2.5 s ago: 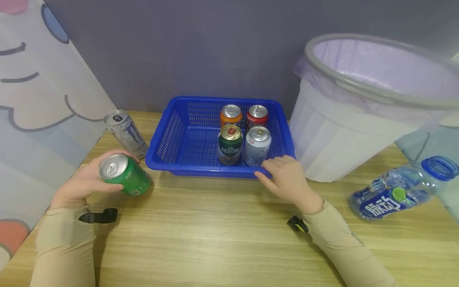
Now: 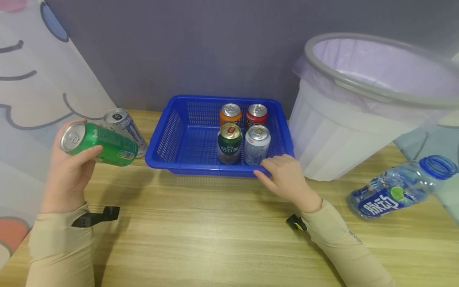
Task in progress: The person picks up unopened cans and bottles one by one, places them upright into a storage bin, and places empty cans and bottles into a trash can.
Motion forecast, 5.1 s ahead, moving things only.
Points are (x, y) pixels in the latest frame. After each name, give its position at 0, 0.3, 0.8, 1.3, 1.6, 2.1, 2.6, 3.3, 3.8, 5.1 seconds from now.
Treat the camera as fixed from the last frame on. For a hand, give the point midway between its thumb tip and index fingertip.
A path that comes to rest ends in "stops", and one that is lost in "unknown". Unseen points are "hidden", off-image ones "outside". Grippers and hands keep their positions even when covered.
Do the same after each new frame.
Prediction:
green Sprite can: (102, 144) (100, 142) (109, 145) (131, 149) (140, 151) (161, 151) (175, 145) (190, 132) (192, 107) (199, 100)
left hand: (88, 133) (85, 132) (96, 136) (120, 140) (132, 141) (155, 144) (171, 137) (193, 121) (197, 94) (201, 84)

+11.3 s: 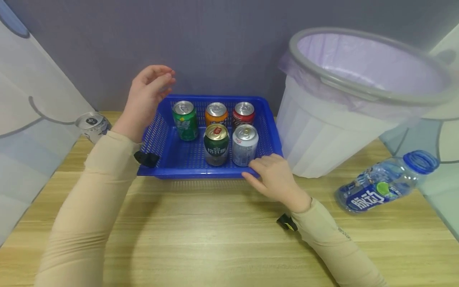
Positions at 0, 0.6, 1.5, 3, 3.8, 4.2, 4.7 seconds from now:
left hand: (168, 70) (181, 86) (177, 131) (184, 158) (174, 167) (166, 167) (143, 134)

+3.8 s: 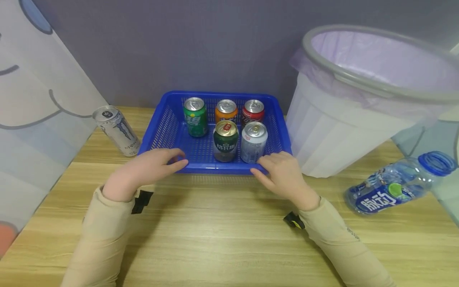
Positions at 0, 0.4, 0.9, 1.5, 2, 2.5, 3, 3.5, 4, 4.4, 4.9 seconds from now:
left hand: (184, 162) (177, 161) (156, 129) (92, 105) (92, 107) (95, 112) (103, 115) (110, 120) (112, 123) stops

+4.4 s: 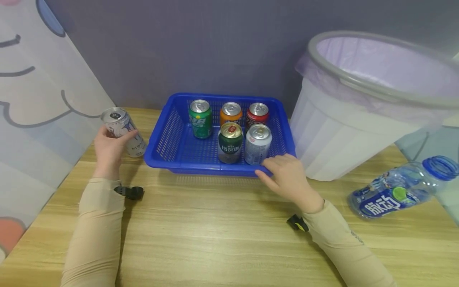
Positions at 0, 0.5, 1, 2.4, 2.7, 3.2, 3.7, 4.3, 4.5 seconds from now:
white Monster energy can: (125, 132) (125, 132) (125, 132) (120, 120) (118, 117) (117, 112) (126, 112) (136, 113) (138, 114)
left hand: (121, 123) (120, 124) (120, 124) (118, 111) (117, 108) (113, 104) (122, 104) (134, 107) (136, 108)

